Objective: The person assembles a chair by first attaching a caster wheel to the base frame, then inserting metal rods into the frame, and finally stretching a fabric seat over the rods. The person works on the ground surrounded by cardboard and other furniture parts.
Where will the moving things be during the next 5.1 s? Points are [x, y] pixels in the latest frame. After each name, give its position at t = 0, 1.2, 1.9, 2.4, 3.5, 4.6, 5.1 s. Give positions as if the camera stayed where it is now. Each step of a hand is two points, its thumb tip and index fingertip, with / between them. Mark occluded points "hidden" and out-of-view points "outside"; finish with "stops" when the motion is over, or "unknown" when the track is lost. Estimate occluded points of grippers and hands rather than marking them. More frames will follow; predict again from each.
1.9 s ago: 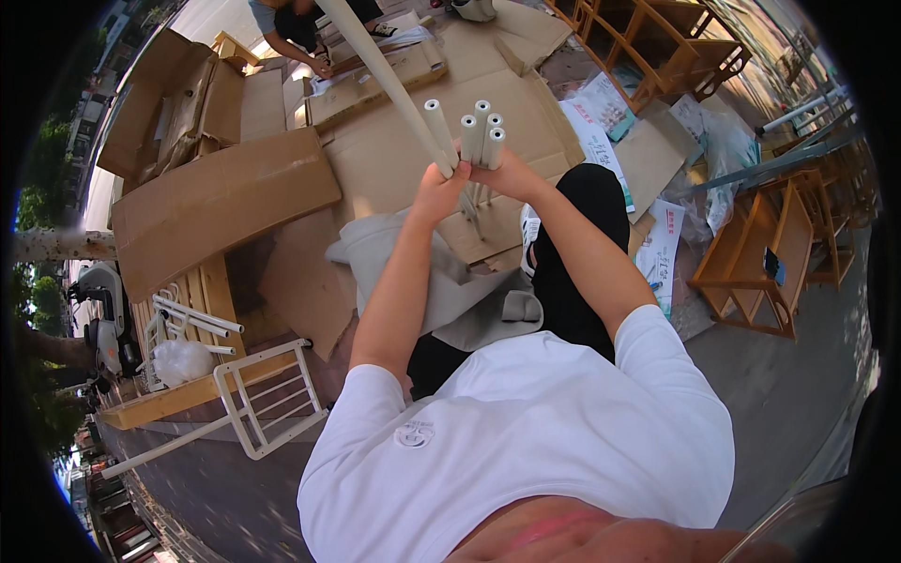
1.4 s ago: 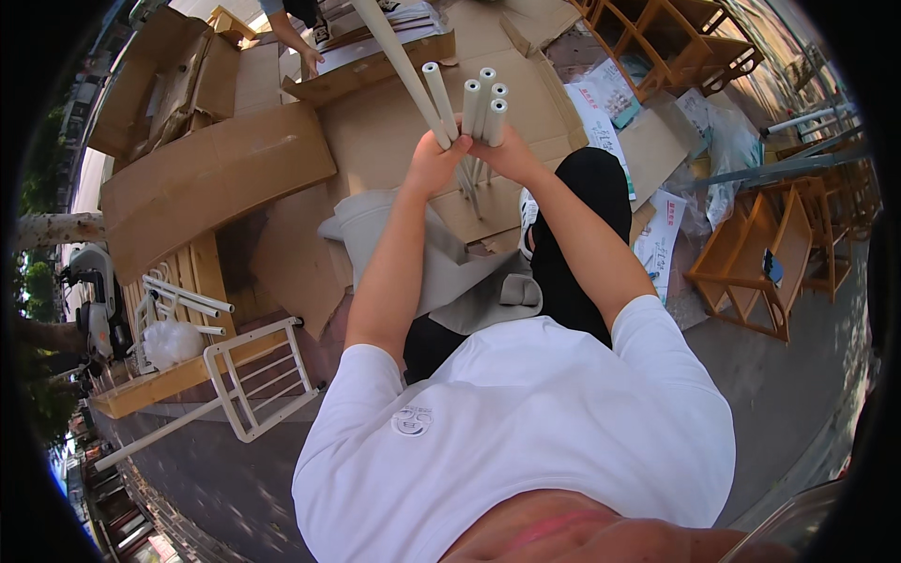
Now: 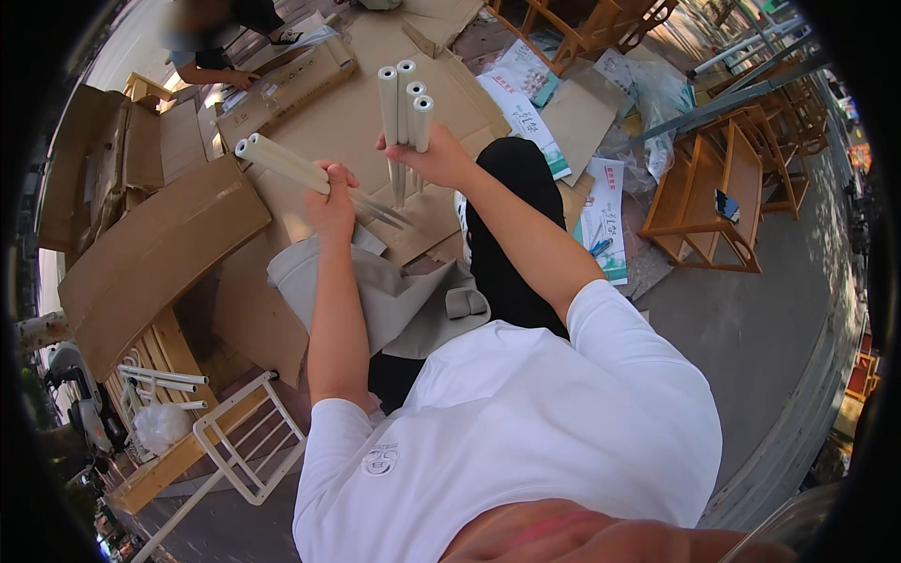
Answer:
bundle of white metal rods: [404, 129] [463, 234] [476, 255] [626, 266] [741, 172] [734, 182] [736, 183]
white metal rod: [313, 180] [400, 209] [443, 252] [345, 197] [346, 207] [338, 213] [334, 208]
white metal rod: [318, 172] [428, 206] [466, 252] [360, 192] [357, 199] [345, 203] [344, 201]
left hand: [339, 162]/[345, 165] [446, 230]/[446, 208] [458, 262]/[471, 242] [382, 181]/[385, 177] [365, 181]/[365, 183] [337, 187]/[341, 190] [343, 181]/[347, 186]
right hand: [387, 153]/[386, 146] [456, 198]/[427, 208] [440, 224]/[435, 208] [604, 362]/[621, 278] [722, 153]/[723, 157] [717, 168]/[714, 163] [715, 168]/[708, 162]

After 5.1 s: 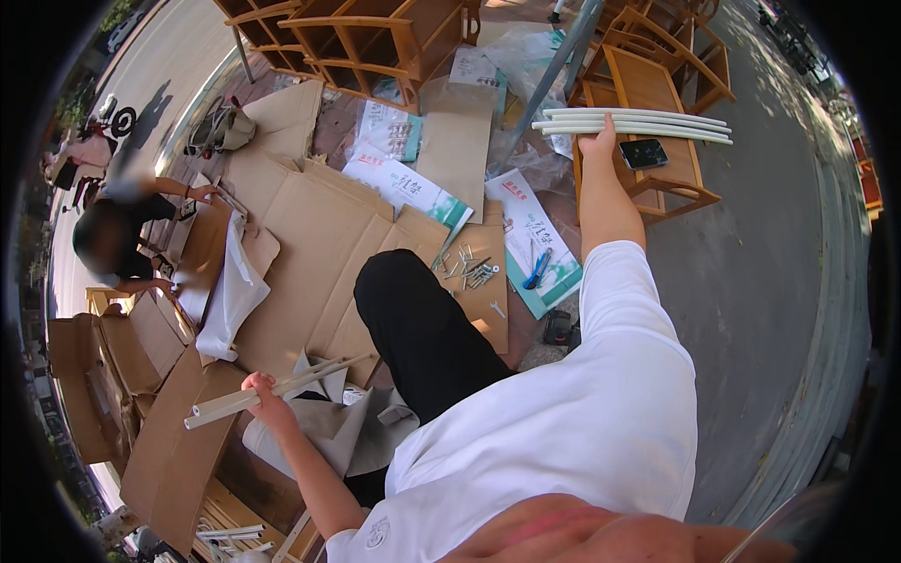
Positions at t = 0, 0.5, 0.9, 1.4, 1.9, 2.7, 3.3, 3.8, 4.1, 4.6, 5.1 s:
white metal rod: [260, 398] [284, 360] [325, 369] [293, 356] [284, 323] [295, 292] [303, 306] [304, 309] [309, 303] [315, 293] [304, 272]
white metal rod: [265, 388] [286, 344] [338, 356] [304, 349] [305, 336] [323, 320] [328, 333] [327, 340] [331, 329] [338, 321] [327, 311]
grey fabric seat: [324, 434] [324, 434] [324, 434] [323, 459] [329, 441] [283, 452] [352, 484] [338, 478] [355, 480] [306, 484] [146, 472]
left hand: [255, 375]/[261, 375] [301, 350]/[304, 353] [346, 369]/[339, 354] [386, 457]/[361, 438] [375, 399]/[371, 397] [234, 494]/[236, 487] [350, 510]/[351, 507] [394, 458]/[371, 438] [385, 465]/[375, 447] [274, 456]/[278, 440] unknown
right hand: [608, 114]/[599, 111] [477, 259]/[475, 249] [323, 398]/[310, 383] [289, 360]/[288, 352] [281, 328]/[280, 320] [312, 285]/[301, 272] [313, 299]/[303, 291] [314, 304]/[305, 294] [320, 293]/[311, 287] [324, 281]/[316, 280] [316, 263]/[305, 257]

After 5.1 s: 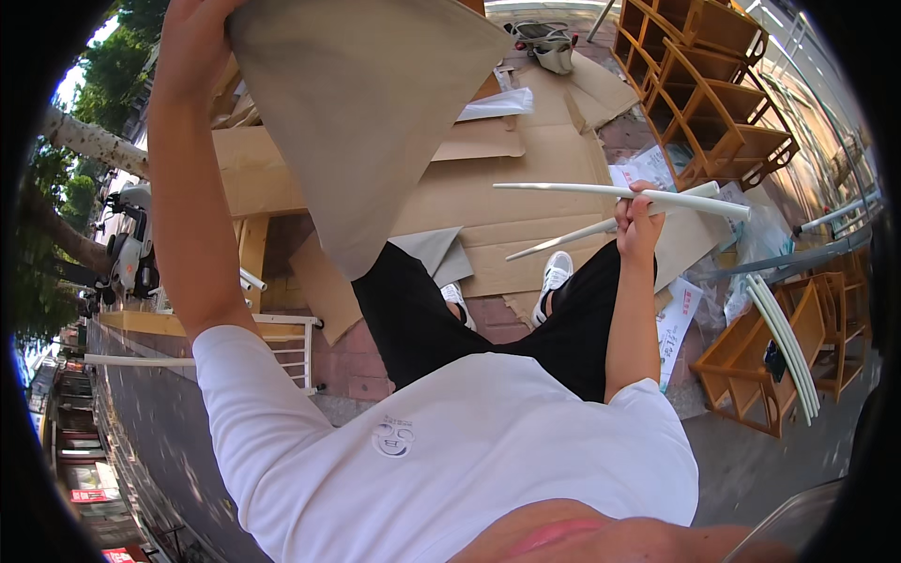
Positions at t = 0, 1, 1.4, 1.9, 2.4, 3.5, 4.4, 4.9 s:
white metal rod: [626, 193] [588, 197] [636, 186] [690, 139] [653, 143] [644, 160] [650, 157] [628, 176]
white metal rod: [608, 225] [583, 234] [630, 234] [677, 237] [678, 257] [663, 293] [669, 282] [629, 257]
grey fabric seat: [366, 113] [276, 323] [335, 256] [471, 253] [463, 239] [467, 256] [463, 260] [456, 262]
left hand: outside [191, 280]/[189, 278] [288, 171]/[294, 137] [437, 150]/[444, 137] [425, 174]/[426, 164] [418, 173]/[429, 174] [423, 170]/[430, 172] [418, 215]/[418, 203]
right hand: [647, 199]/[632, 187] [644, 211]/[628, 189] [735, 245]/[716, 204] unknown

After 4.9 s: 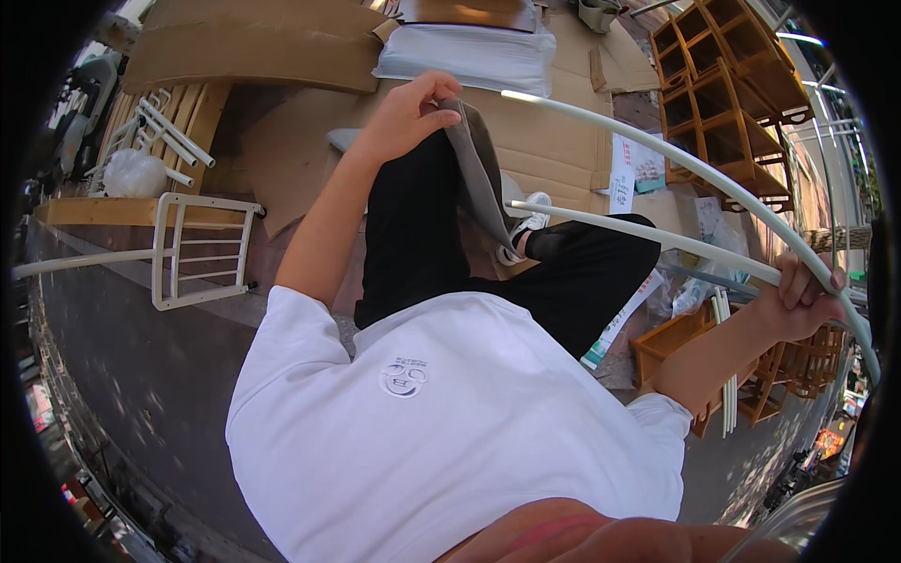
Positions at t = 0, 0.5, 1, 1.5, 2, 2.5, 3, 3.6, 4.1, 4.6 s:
white metal rod: [704, 172] [681, 126] [642, 86] [605, 103] [610, 110] [728, 177] [720, 179] [706, 182] [706, 189] [700, 205]
white metal rod: [676, 241] [662, 149] [648, 125] [612, 128] [617, 133] [709, 226] [715, 266] [703, 270] [711, 275] [712, 283]
grey fabric seat: [481, 176] [521, 186] [525, 186] [510, 206] [513, 194] [512, 188] [502, 178] [497, 183] [502, 178] [506, 182]
left hand: [452, 110]/[458, 96] [540, 106]/[545, 82] [555, 110]/[587, 106] [525, 121]/[548, 111] [536, 129]/[545, 123] [517, 127]/[525, 103] [495, 114]/[505, 96] [491, 106]/[499, 88] [510, 107]/[514, 88] [515, 124]/[528, 106]
right hand: [838, 324]/[836, 282] [615, 115]/[614, 114] [590, 110]/[586, 110] [564, 113]/[568, 108] [572, 120]/[575, 118] [827, 243]/[820, 226] [862, 372]/[862, 364] [859, 375]/[859, 367] [856, 400]/[857, 392] [851, 414]/[853, 405]

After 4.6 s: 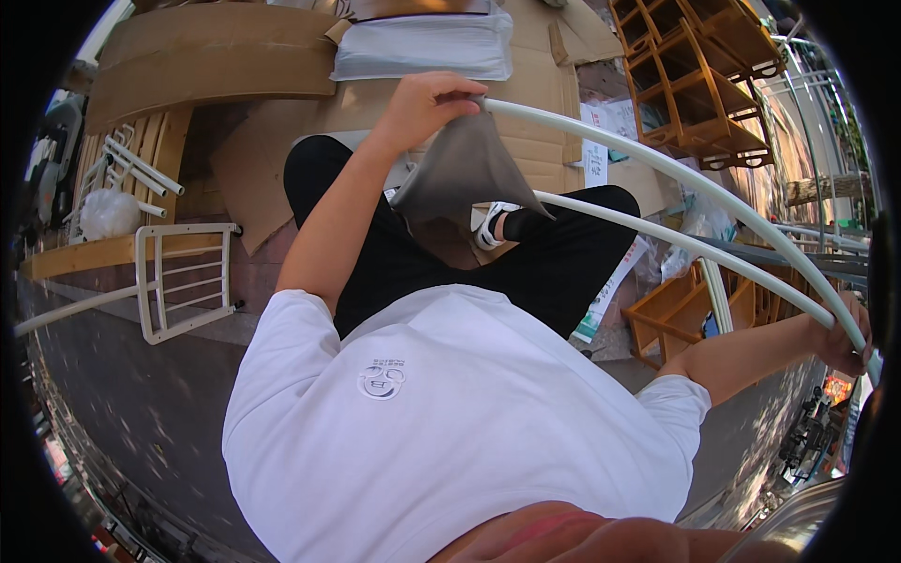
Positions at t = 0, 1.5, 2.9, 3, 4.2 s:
white metal rod: [676, 169] [699, 172] outside outside outside
white metal rod: [697, 248] [697, 236] [681, 114] [668, 106] [594, 74]
grey fabric seat: [469, 169] [440, 213] [591, 72] [583, 63] [511, 5]
left hand: [471, 108]/[482, 89] [453, 171]/[465, 156] outside outside outside

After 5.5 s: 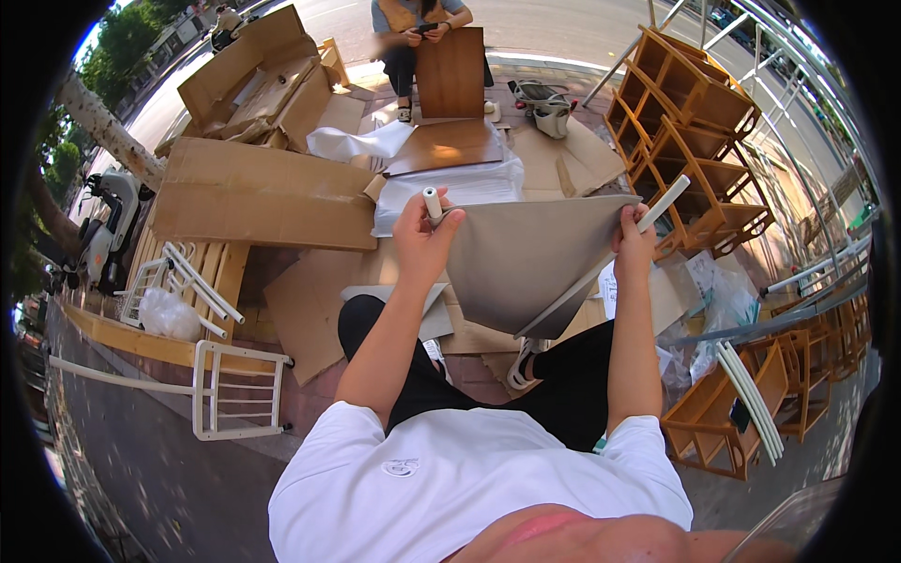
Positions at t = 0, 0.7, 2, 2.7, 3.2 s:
white metal rod: [435, 214] [436, 230] [439, 233] [413, 306] [413, 306]
white metal rod: [608, 259] [605, 265] [610, 273] [597, 277] [598, 280]
grey fabric seat: [532, 256] [529, 265] [524, 269] [532, 307] [529, 310]
left hand: [460, 214]/[441, 187] [456, 223]/[450, 209] [452, 232]/[448, 215] [592, 246]/[593, 231] [580, 255]/[583, 238]
right hand: [627, 204]/[624, 209] [624, 220]/[620, 224] [616, 233]/[612, 230] [598, 242]/[591, 239] [595, 249]/[590, 246]

